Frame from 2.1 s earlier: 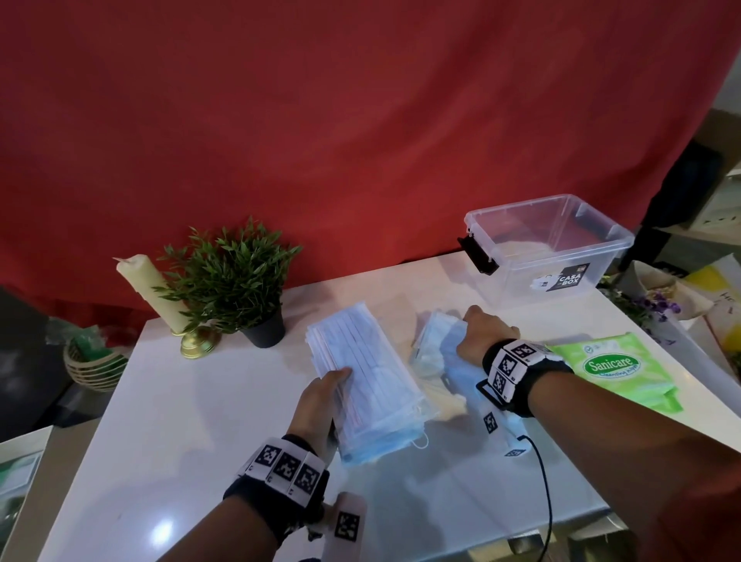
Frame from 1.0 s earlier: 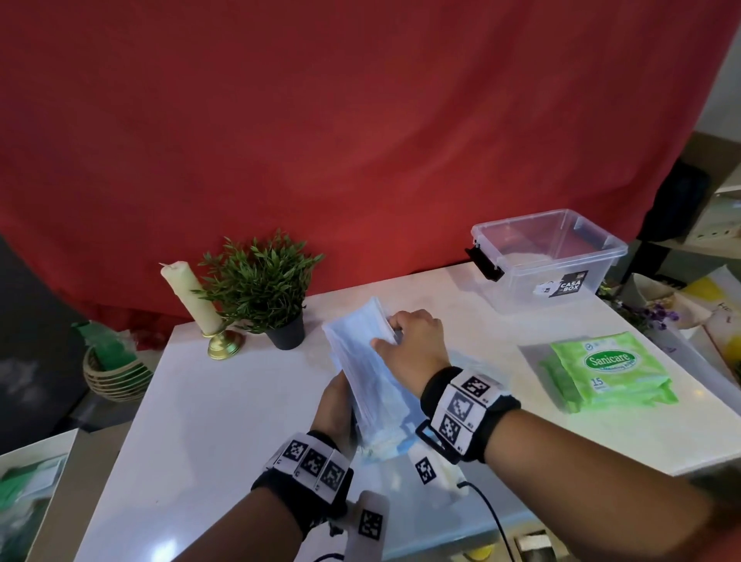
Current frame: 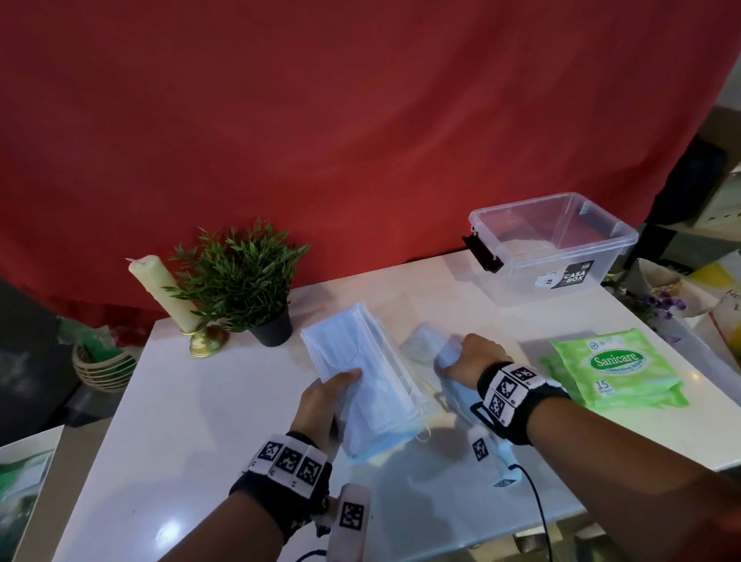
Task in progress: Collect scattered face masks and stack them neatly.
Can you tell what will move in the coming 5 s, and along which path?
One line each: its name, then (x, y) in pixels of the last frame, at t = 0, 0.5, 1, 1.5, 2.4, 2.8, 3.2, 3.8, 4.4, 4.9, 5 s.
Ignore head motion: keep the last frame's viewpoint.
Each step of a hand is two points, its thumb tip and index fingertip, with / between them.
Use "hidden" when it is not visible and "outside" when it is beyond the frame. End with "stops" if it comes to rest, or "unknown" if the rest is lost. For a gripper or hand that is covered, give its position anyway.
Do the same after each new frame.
stack of blue face masks: (365, 380) (355, 387) (352, 405) (352, 400) (393, 377) (403, 362) (404, 346) (404, 381) (394, 362) (401, 375) (403, 376)
single blue face mask: (446, 365) (416, 328) (342, 389) hidden hidden hidden hidden hidden hidden hidden hidden
left hand: (361, 373)/(363, 372) (348, 380)/(352, 383) (344, 385)/(358, 388) (315, 375)/(357, 382) (391, 361)/(394, 368) (412, 347)/(406, 337) (412, 355)/(390, 326) (379, 401)/(373, 339) (368, 391)/(326, 338) (368, 408)/(342, 346) (369, 404)/(346, 350)
right hand: (433, 364)/(461, 355) (417, 301)/(443, 309) (352, 347)/(379, 356) (352, 369)/(401, 334) (398, 340)/(412, 345) (400, 354)/(396, 342) (404, 349)/(437, 295) (421, 390)/(412, 339) (424, 375)/(428, 329) (431, 396)/(430, 336) (431, 394)/(430, 342)

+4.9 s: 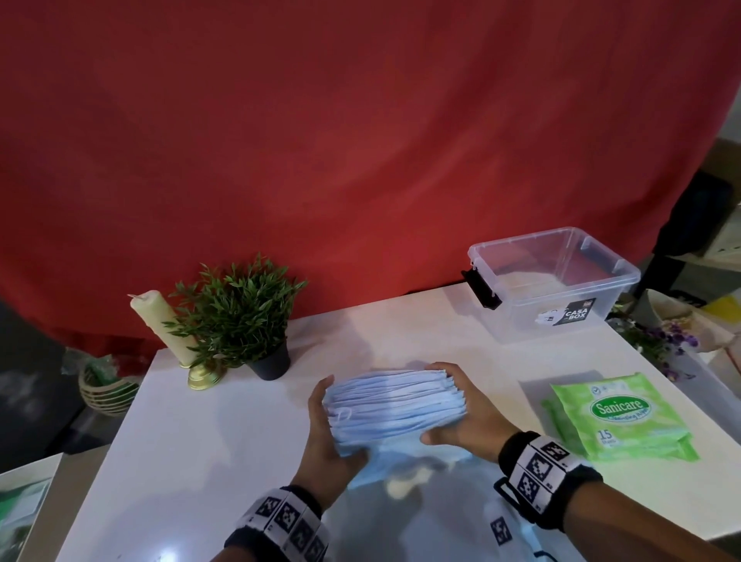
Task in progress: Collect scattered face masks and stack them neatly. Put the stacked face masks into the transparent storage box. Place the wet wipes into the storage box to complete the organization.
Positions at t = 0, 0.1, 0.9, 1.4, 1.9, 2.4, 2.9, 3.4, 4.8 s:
stack of blue face masks: (396, 417) (398, 418) (505, 257) (587, 210) (562, 250) (555, 263) (552, 268) (551, 268) (596, 273)
left hand: (362, 451)/(337, 385) (363, 446)/(341, 389) (454, 282)/(443, 218) (534, 231)/(524, 204) (516, 268)/(509, 243) (507, 269)/(506, 262) (502, 278)/(502, 268) (501, 273)/(502, 253) (571, 401)/(519, 403)
right hand: (426, 440)/(425, 376) (426, 438)/(425, 383) (538, 260)/(527, 230) (599, 217)/(589, 196) (576, 257)/(563, 239) (575, 276)/(569, 261) (556, 257)/(553, 258) (557, 264)/(555, 261) (602, 371)/(633, 349)

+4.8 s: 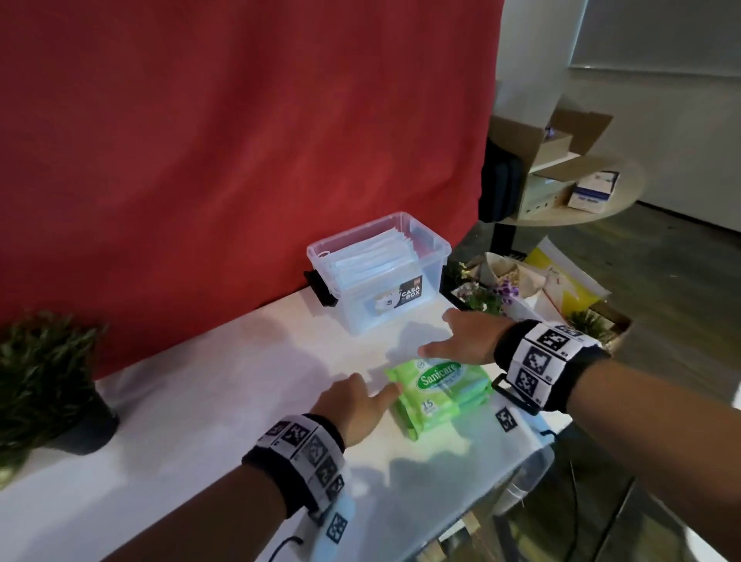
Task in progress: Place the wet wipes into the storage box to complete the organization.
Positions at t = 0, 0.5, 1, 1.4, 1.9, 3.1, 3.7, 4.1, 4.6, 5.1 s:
stack of blue face masks: (373, 264) (373, 264) (373, 264) (373, 264) (373, 264) (360, 277) (344, 276) (356, 254) (370, 247) (370, 247)
green Sanicare wet wipes packs: (440, 386) (437, 384) (421, 361) (389, 243) (378, 223) (391, 276) (383, 280) (384, 289) stops
left hand: (399, 381)/(364, 394) (428, 379)/(412, 397) (429, 357)/(400, 356) (395, 254)/(369, 228) (385, 226)/(348, 206) (358, 271)/(361, 259) (350, 257)/(343, 265) (340, 261)/(343, 264) (362, 269)/(354, 273) (355, 267)/(347, 272)
right hand: (416, 347)/(447, 317) (423, 358)/(455, 350) (410, 341)/(426, 320) (410, 253)/(384, 214) (395, 219)/(372, 199) (408, 262)/(388, 250) (396, 266)/(368, 251) (390, 274)/(367, 259) (393, 263)/(409, 247) (390, 260)/(398, 255)

